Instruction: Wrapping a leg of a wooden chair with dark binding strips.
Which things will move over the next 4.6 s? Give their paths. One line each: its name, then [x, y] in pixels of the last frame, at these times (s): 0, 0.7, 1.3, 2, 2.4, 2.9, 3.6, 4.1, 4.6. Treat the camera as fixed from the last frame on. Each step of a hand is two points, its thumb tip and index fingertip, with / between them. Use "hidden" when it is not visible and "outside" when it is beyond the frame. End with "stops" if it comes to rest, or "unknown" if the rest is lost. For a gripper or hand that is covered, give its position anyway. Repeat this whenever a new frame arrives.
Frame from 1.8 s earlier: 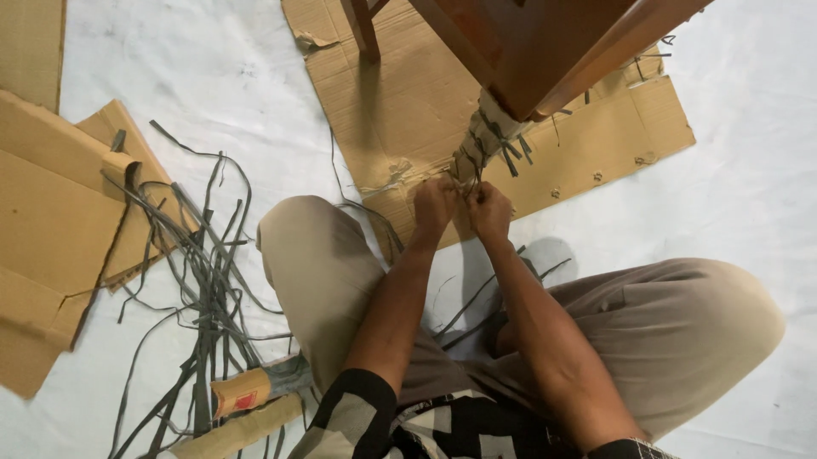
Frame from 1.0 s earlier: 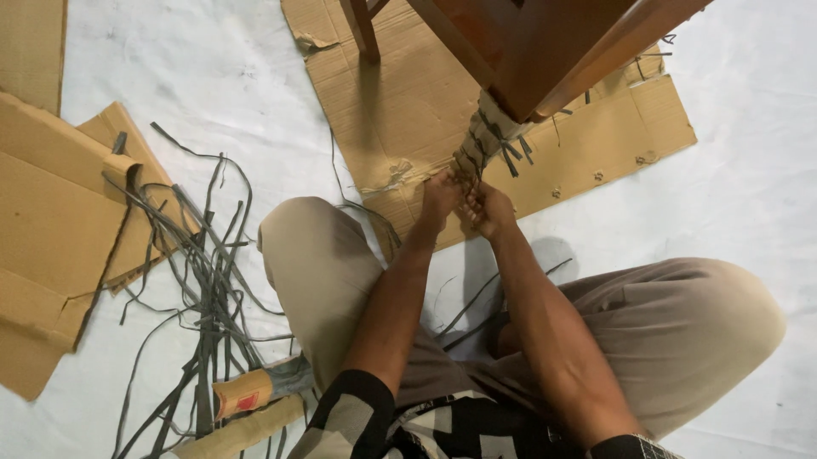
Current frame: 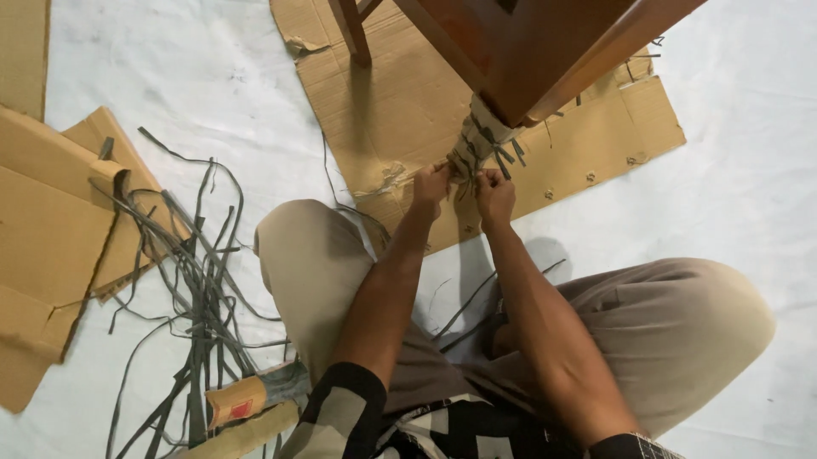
left hand: [450, 165]/[452, 169] [450, 174]/[453, 167] [457, 189]/[454, 188] [446, 180]/[443, 178] [442, 176]/[441, 174] [444, 184]/[447, 176] [446, 191]/[445, 178] [442, 182]/[445, 178] [452, 193]/[456, 188]
right hand: [480, 172]/[479, 178] [477, 177]/[473, 186] [474, 182]/[471, 188] [486, 178]/[489, 185] [489, 175]/[492, 185] [476, 187]/[476, 184] [471, 191]/[470, 194] [474, 192]/[473, 192] [469, 185]/[469, 186]

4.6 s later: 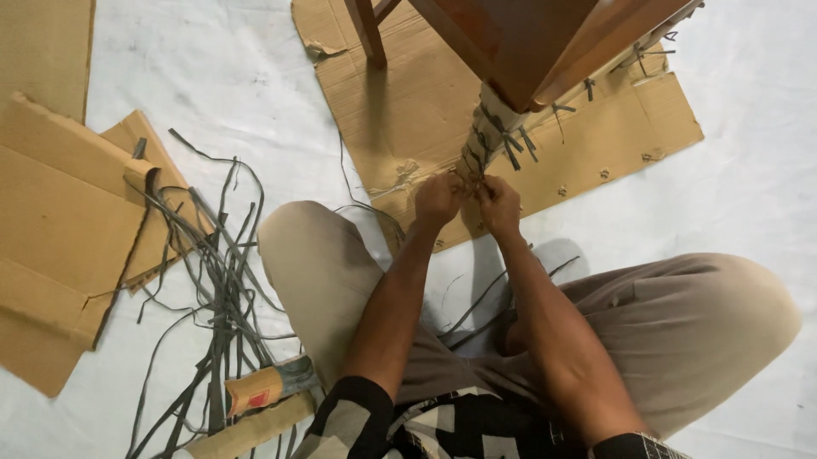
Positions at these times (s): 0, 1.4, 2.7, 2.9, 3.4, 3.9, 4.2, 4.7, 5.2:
left hand: [459, 192]/[463, 188] [464, 182]/[464, 180] [467, 187]/[469, 180] [462, 187]/[463, 179] [463, 183]/[463, 175] [461, 180]/[460, 171] [463, 175]/[461, 173] [465, 183]/[468, 184] [468, 181]/[468, 178]

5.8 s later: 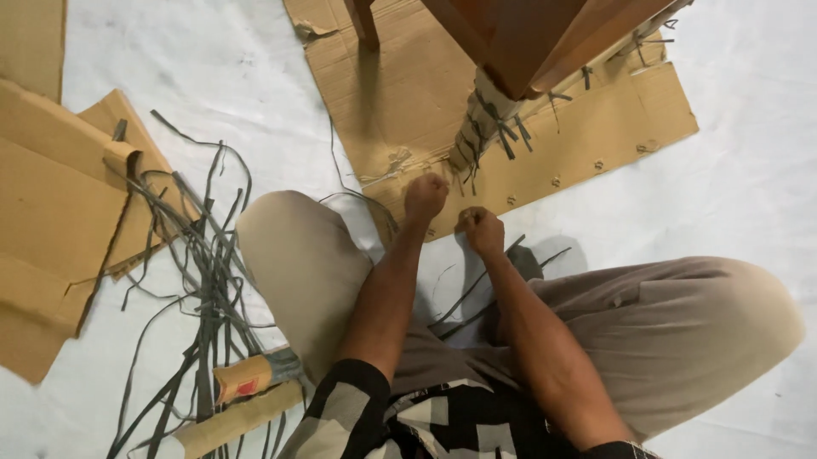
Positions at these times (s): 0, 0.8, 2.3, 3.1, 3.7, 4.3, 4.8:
dark binding strip: hidden hidden [531, 209] [468, 170] [472, 161] [473, 164] [474, 174]
left hand: [446, 188]/[446, 184] [390, 221]/[391, 217] [451, 198]/[450, 189] [445, 171]/[460, 138] [447, 165]/[447, 165] [463, 166]/[463, 167] [470, 170]/[469, 175]
right hand: [463, 217]/[465, 219] [438, 227]/[438, 228] [540, 207]/[532, 208] [493, 172]/[492, 174] [494, 170]/[489, 173] [474, 181]/[477, 187] [473, 193]/[472, 195]

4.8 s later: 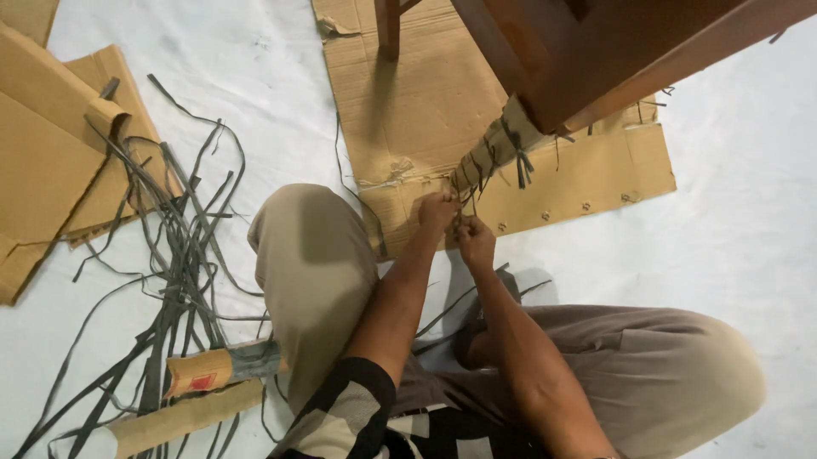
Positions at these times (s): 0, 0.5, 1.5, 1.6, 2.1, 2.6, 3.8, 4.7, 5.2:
left hand: [456, 202]/[454, 207] [463, 212]/[456, 209] [455, 210]/[455, 211] [454, 207]/[454, 208] [449, 187]/[451, 191] [463, 196]/[465, 202] [467, 205]/[463, 203] [451, 204]/[447, 202] [443, 199]/[440, 196]
right hand: [460, 227]/[458, 228] [466, 228]/[464, 227] [467, 210]/[472, 214] [465, 212]/[471, 215] [464, 208]/[473, 209] [468, 208]/[467, 208] [473, 210]/[475, 205] [477, 211]/[478, 210] [488, 209]/[494, 210]

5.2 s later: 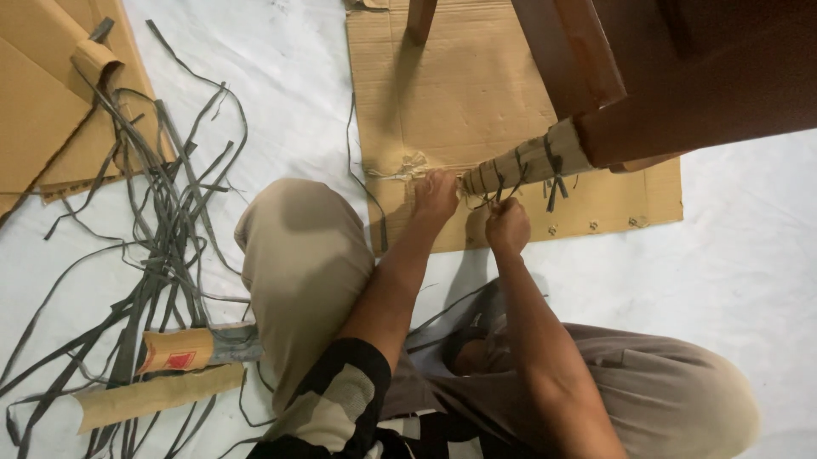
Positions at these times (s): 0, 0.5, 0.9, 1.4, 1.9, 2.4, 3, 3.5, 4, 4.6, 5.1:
left hand: [452, 192]/[449, 189] [458, 193]/[455, 191] [479, 211]/[476, 209] [471, 210]/[475, 211] [471, 211]/[470, 209] [464, 190]/[469, 199] [472, 200]/[470, 200] [464, 198]/[469, 198] [467, 202]/[470, 197] [463, 191]/[467, 189] [464, 189]/[466, 189]
right hand: [496, 209]/[502, 211] [499, 212]/[503, 214] [479, 217]/[477, 220] [488, 206]/[490, 206] [488, 207]/[489, 207] [482, 210]/[485, 209] [485, 206]/[489, 204] [479, 210]/[481, 205] [480, 208]/[481, 206] [481, 205]/[479, 214] [480, 205]/[478, 214]

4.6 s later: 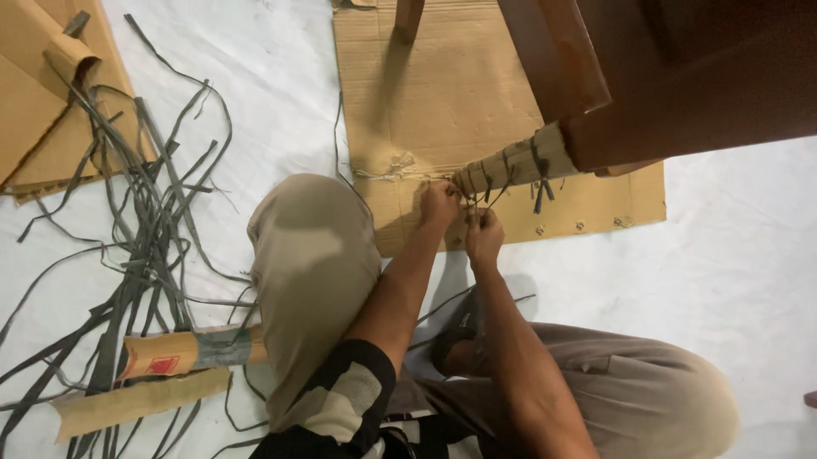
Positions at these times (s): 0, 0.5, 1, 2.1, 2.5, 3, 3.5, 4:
wooden chair: [638, 77] [638, 77] [638, 77] [697, 74] [714, 43] [732, 22] [746, 34] [708, 27]
dark binding strip: [468, 200] [470, 196] [474, 193] [565, 206] stops
flat cardboard sheet with printed symbols: [466, 111] [466, 111] [466, 111] [466, 111] [466, 111] [501, 110] [496, 118] [495, 134]
left hand: [454, 194]/[458, 192] [455, 192]/[457, 192] [467, 195]/[468, 200] [507, 38]/[519, 25] outside outside outside outside
right hand: [472, 209]/[470, 218] [470, 209]/[469, 218] [478, 215]/[476, 224] [764, 190]/[780, 158] [746, 182]/[731, 153] outside/[774, 122] outside/[789, 122] outside/[816, 140]

